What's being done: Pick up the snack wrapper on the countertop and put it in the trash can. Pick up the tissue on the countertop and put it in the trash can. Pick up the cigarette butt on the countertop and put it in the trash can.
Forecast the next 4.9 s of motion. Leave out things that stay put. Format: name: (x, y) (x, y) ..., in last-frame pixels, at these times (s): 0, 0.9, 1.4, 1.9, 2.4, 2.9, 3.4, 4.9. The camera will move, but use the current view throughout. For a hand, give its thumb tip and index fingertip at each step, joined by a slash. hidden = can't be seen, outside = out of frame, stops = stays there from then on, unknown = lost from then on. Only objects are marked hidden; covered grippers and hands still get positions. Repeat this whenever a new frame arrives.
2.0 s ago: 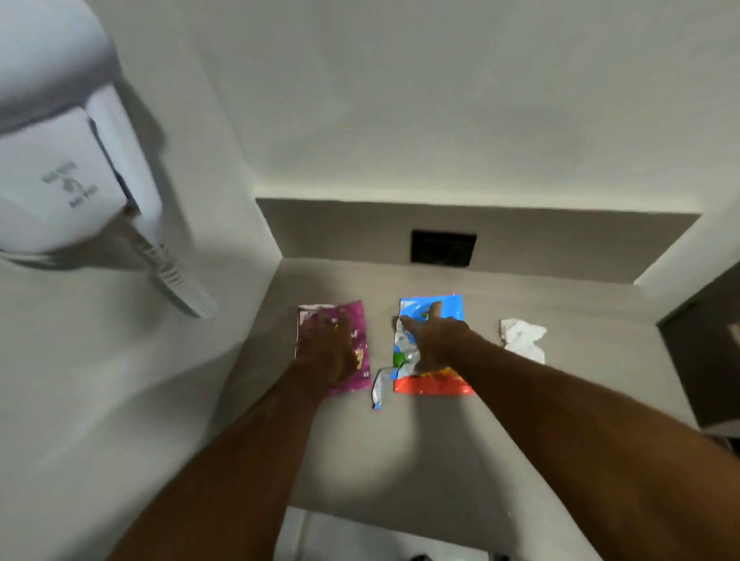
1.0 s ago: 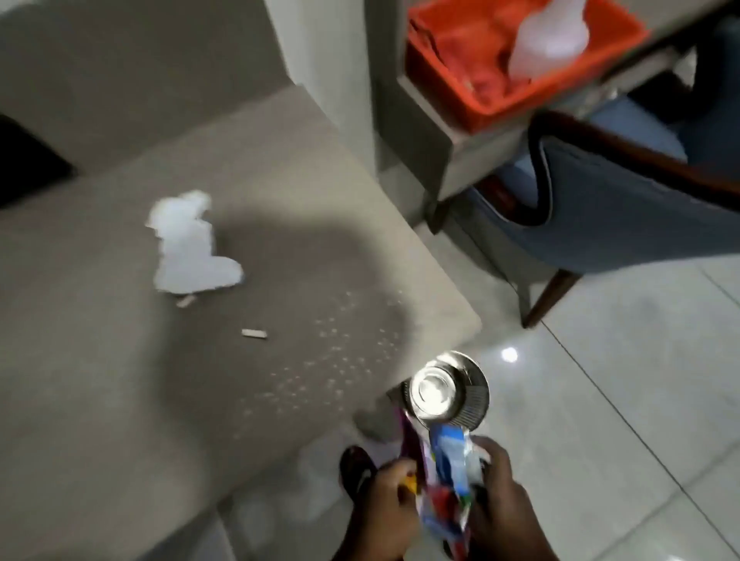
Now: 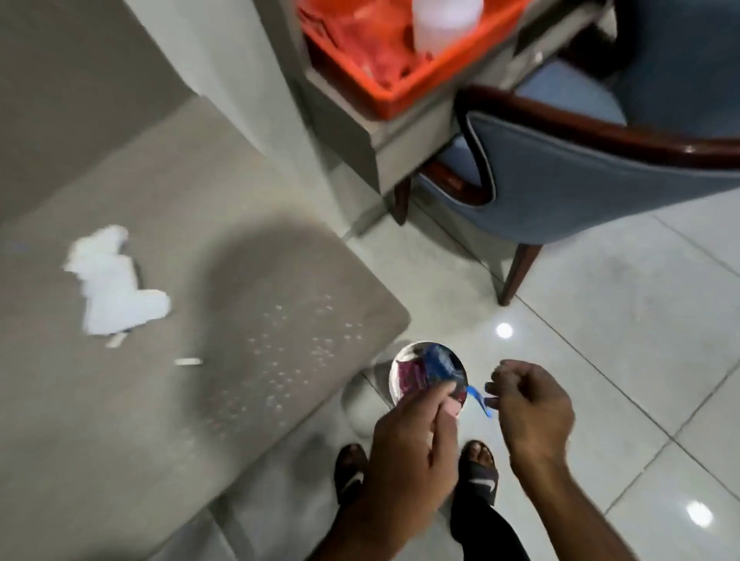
crumpled white tissue: (97, 251) (120, 255) (475, 383) hidden hidden hidden hidden hidden
white tissue piece: (121, 303) (34, 249) (438, 402) (412, 371) hidden hidden hidden hidden
short cigarette butt: (117, 340) (117, 340) (117, 340) (117, 340) (117, 340) (130, 313) hidden hidden
white cigarette butt: (187, 362) (187, 362) (187, 362) (187, 362) (187, 362) (187, 361) (364, 360) hidden
orange-red rag: (364, 49) (364, 49) (364, 49) (364, 49) (364, 49) (364, 49) (364, 49) (342, 21)
left hand: (445, 403)/(453, 378) (35, 270)/(62, 265) (435, 421)/(442, 419) (422, 385)/(413, 370) (470, 370)/(472, 357) (133, 328)/(124, 288) (262, 427)/(290, 413) (283, 130)/(235, 107)
right hand: (504, 374)/(494, 371) (118, 277)/(133, 284) (478, 403)/(477, 400) (436, 383)/(437, 374) (497, 375)/(490, 372) (166, 369)/(167, 354) (354, 370)/(346, 366) outside

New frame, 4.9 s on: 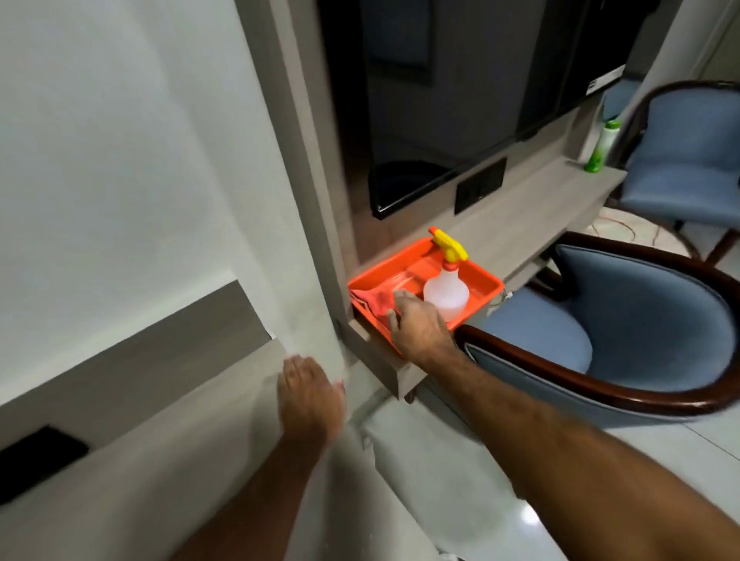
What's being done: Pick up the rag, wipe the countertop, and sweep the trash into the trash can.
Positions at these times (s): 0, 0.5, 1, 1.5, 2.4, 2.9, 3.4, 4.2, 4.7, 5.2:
orange-red rag: (377, 302) (379, 306) (372, 298) outside outside (390, 503) outside outside outside outside
left hand: (339, 386)/(305, 365) (333, 409)/(303, 380) (334, 410)/(302, 381) outside/(522, 555) outside outside outside outside outside outside
right hand: (391, 310)/(396, 297) (379, 319)/(393, 325) (384, 312)/(386, 294) outside outside (356, 560)/(345, 494) outside outside outside outside

